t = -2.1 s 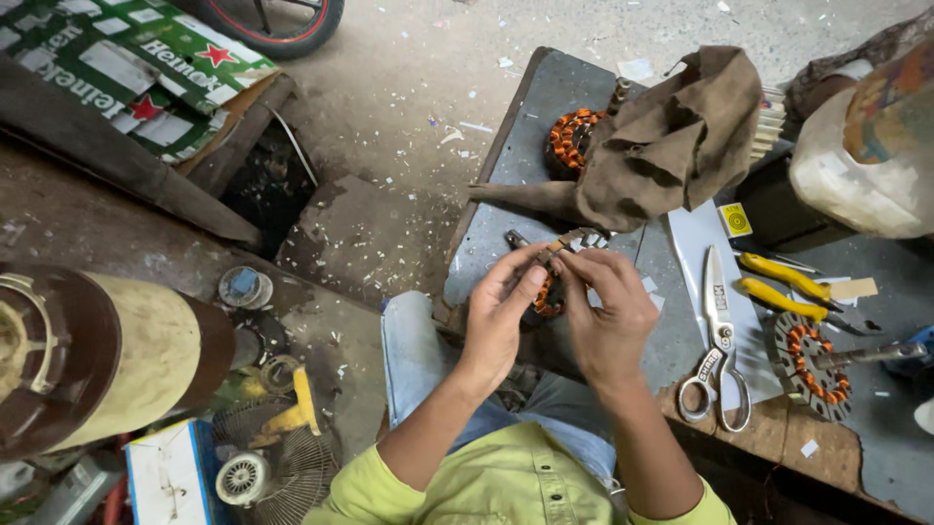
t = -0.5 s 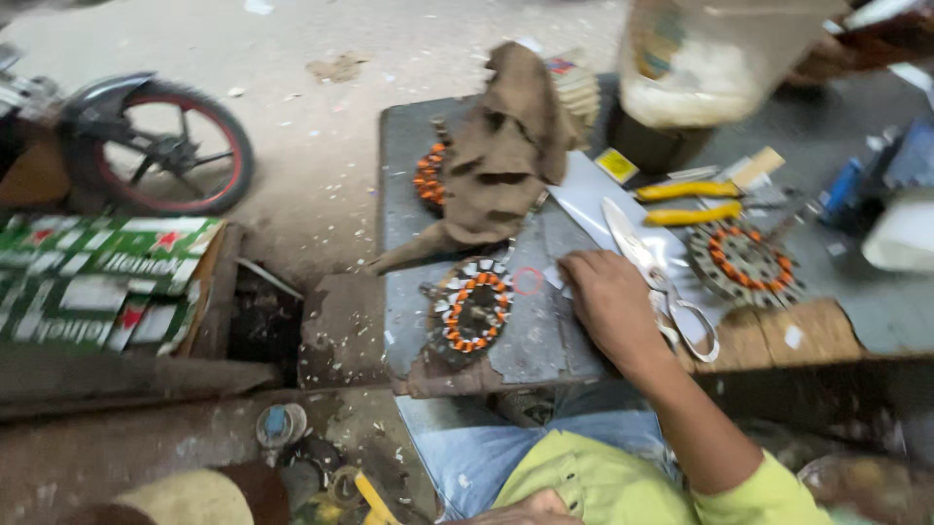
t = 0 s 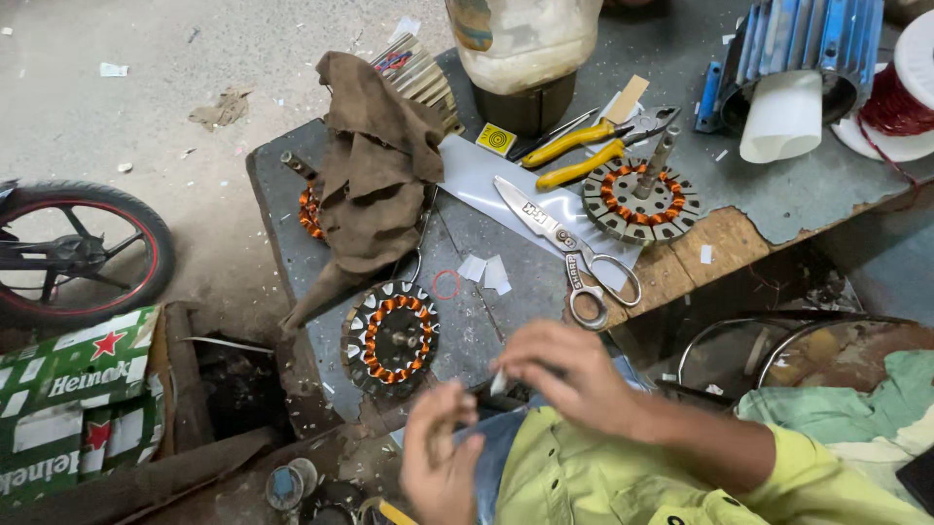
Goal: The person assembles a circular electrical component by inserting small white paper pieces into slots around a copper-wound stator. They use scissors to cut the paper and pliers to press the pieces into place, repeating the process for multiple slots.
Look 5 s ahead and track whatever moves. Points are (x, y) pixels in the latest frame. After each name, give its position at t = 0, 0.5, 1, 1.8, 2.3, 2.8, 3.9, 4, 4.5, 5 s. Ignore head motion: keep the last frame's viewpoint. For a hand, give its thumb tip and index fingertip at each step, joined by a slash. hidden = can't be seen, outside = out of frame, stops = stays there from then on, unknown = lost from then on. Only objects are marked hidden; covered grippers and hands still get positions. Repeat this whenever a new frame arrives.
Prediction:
copper-wound stator with white paper inserts: (391, 338) (391, 338) (391, 338) (391, 338) (391, 338) (391, 338) (365, 329) (366, 326) (370, 316) (383, 327)
large silver scissors: (566, 242) (567, 238) (592, 303) (569, 332) (573, 241) (558, 248) stops
small white paper piece: (499, 384) (504, 359) (489, 314) (489, 314) (512, 321) (535, 328) (349, 353) (345, 352) (353, 336) hidden
left hand: (489, 433)/(461, 403) (498, 369)/(492, 354) (489, 320)/(479, 296) (496, 317)/(477, 290) (515, 330)/(518, 315) (508, 350)/(519, 336) (350, 375)/(343, 352) (354, 365)/(349, 340) (358, 350)/(354, 323) (367, 350)/(347, 329)
right hand: (515, 367)/(500, 357) (590, 303)/(585, 248) (585, 367)/(594, 293) (572, 402)/(564, 339) (591, 303)/(595, 235) (552, 330)/(545, 311) (373, 349)/(362, 341) (363, 352)/(351, 344) (362, 332)/(348, 322) (426, 266)/(410, 259)

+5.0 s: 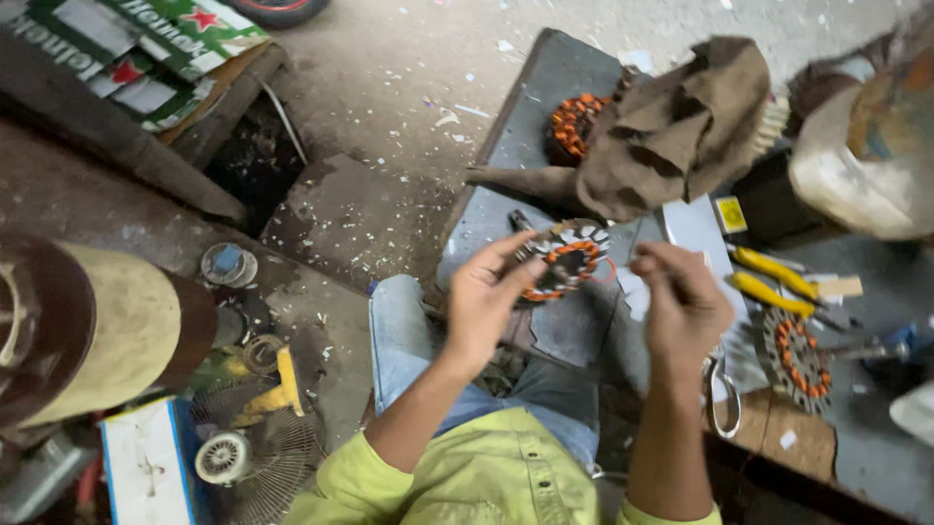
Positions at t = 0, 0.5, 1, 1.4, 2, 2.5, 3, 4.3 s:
large silver scissors: (715, 372) (715, 372) (715, 372) (721, 350) (623, 406) (625, 387) (718, 337) (716, 330)
small white paper piece: hidden hidden hidden (613, 352) (647, 328) (643, 327) (640, 375) (597, 330)
left hand: (538, 266)/(535, 237) (543, 256)/(536, 229) (597, 369)/(607, 359) (605, 355)/(608, 336) (647, 334)/(650, 304) (647, 334)/(651, 300) (636, 360)/(641, 351) (529, 311)/(530, 293)
right hand: (645, 260)/(646, 245) (624, 284)/(639, 268) (615, 390)/(624, 359) (705, 408)/(735, 371) (632, 427)/(586, 432) (586, 437)/(614, 383) (694, 390)/(736, 348) (601, 336)/(609, 318)

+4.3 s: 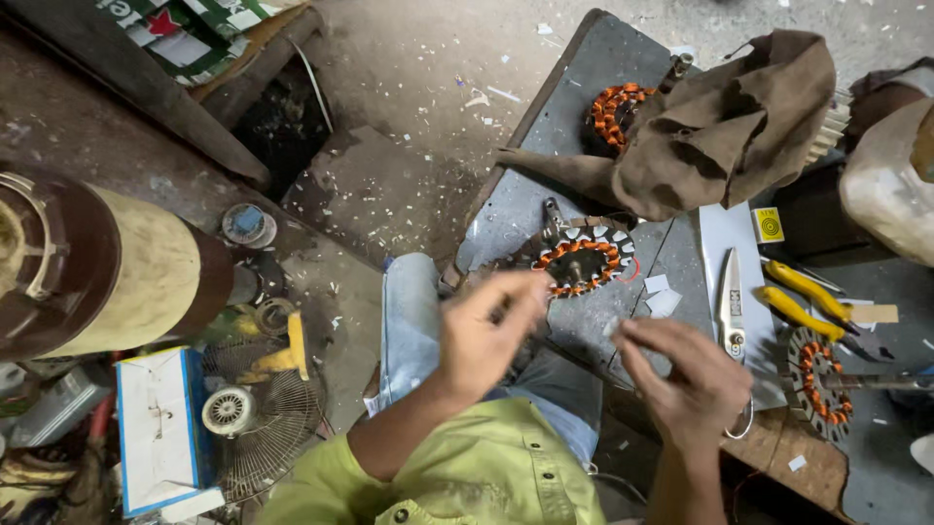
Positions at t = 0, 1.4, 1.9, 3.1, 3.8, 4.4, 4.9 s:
large silver scissors: (733, 337) (733, 337) (733, 337) (710, 389) (636, 379) (737, 348) (733, 337)
small white paper piece: hidden hidden (659, 287) (655, 326) (653, 323) (652, 346) (651, 361)
left hand: (543, 301)/(546, 283) (570, 241)/(576, 222) (567, 246)/(563, 224) (652, 332)/(660, 308) (658, 335)/(670, 298) (651, 353)/(659, 347) (641, 362)/(647, 357)
right hand: (615, 335)/(626, 317) (652, 256)/(659, 239) (647, 294)/(664, 275) (647, 425)/(689, 392) (623, 431)/(612, 387) (699, 385)/(748, 357) (650, 379)/(660, 362)

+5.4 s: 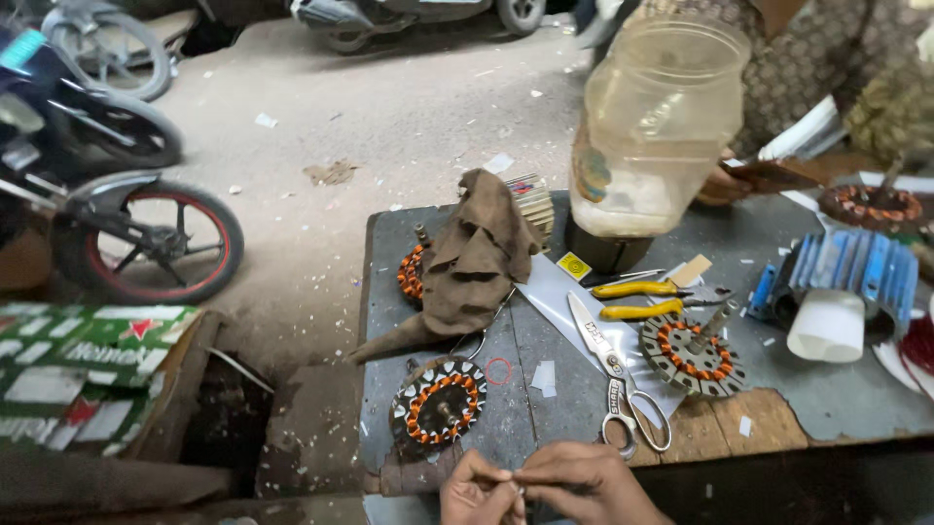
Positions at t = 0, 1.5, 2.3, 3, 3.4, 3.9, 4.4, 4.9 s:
copper-wound stator with white paper inserts: (441, 403) (455, 381) (449, 394) (443, 390) (429, 400) (436, 402) stops
large silver scissors: (613, 365) (613, 365) (613, 365) (613, 365) (613, 365) (613, 365) (614, 367) (639, 397)
small white paper piece: hidden hidden hidden hidden hidden (531, 433) (535, 449) (516, 416)
left hand: (519, 478)/(509, 469) (417, 395)/(422, 376) (421, 404)/(410, 376) (412, 389)/(407, 372) (398, 416)/(370, 402) (519, 442)/(517, 430) (528, 457)/(529, 439) (510, 426)/(510, 405)
right hand: (540, 497)/(527, 477) (435, 385)/(429, 369) (523, 363)/(516, 347) (536, 384)/(526, 364) (532, 377)/(521, 362) (550, 433)/(542, 415) (625, 433)/(627, 394) (618, 469)/(628, 418)

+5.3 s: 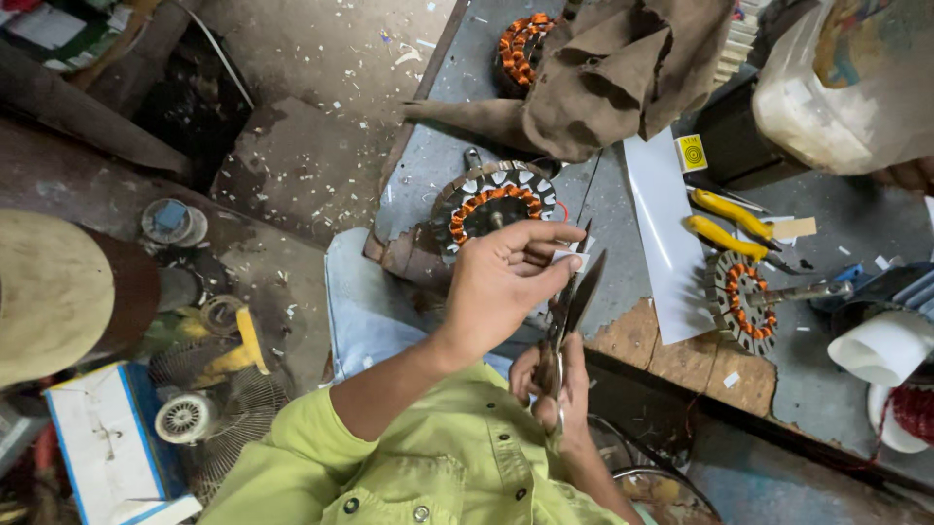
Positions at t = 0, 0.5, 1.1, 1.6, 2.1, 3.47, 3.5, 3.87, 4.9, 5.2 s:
copper-wound stator with white paper inserts: (495, 210) (495, 210) (495, 210) (495, 210) (495, 210) (506, 191) (505, 192) (507, 192) (517, 195) (518, 195)
large silver scissors: (559, 330) (561, 323) (654, 263) stops
small white paper piece: (569, 260) (569, 258) (569, 287) (569, 308) hidden hidden hidden hidden hidden hidden
left hand: (573, 265)/(578, 234) (572, 268)/(577, 233) (563, 299)/(569, 294) (559, 318)/(560, 306) (513, 309)/(507, 301) (473, 184)/(493, 157) (474, 184)/(493, 157) (474, 182)/(497, 157) (486, 184)/(506, 154) (486, 186)/(506, 152)
right hand: (547, 405)/(541, 340) (522, 366)/(544, 328) (636, 315)/(660, 284) (577, 325)/(580, 307) (528, 334)/(526, 306) (509, 173)/(517, 163) (508, 174)/(516, 164) (509, 180)/(522, 157) (528, 168)/(535, 162) (521, 177)/(529, 166)

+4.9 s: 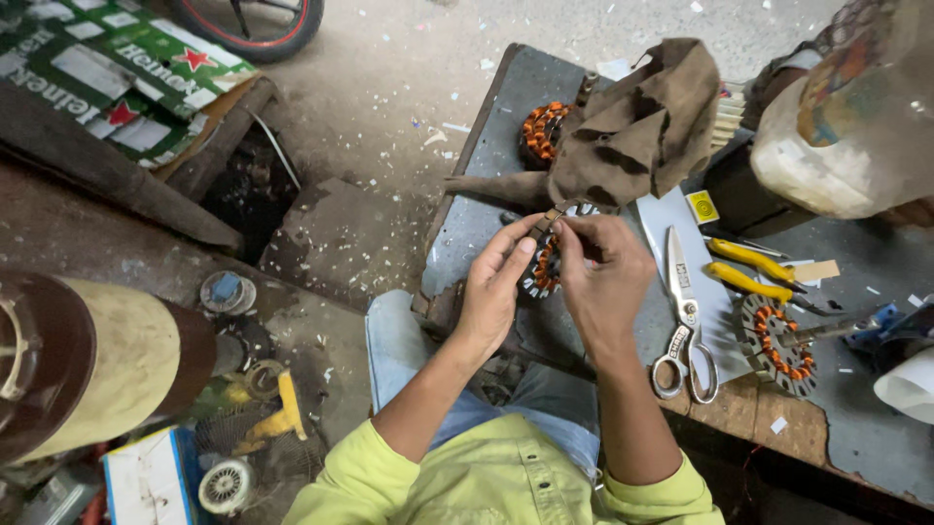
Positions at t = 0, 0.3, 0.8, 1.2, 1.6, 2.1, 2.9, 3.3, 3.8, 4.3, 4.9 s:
copper-wound stator with white paper inserts: (556, 251) (557, 250) (559, 250) (552, 247) (550, 250) (555, 248) (550, 259) (525, 270) (541, 260) (542, 256) (547, 256)
left hand: (528, 242)/(543, 217) (528, 244)/(543, 215) (529, 243)/(543, 215) (521, 243)/(534, 217) (519, 247)/(530, 221) (520, 242)/(536, 216) (538, 269)/(523, 234) (516, 263)/(506, 236) (530, 254)/(517, 226) (536, 248)/(522, 220) (550, 256)/(539, 226)
right hand: (565, 227)/(570, 222) (559, 235)/(566, 225) (560, 228)/(567, 217) (549, 229)/(557, 223) (544, 234)/(555, 228) (551, 233)/(558, 223) (568, 333)/(576, 286) (865, 309)/(859, 283) (746, 241)/(736, 225) (790, 246)/(753, 231) (919, 312)/outside

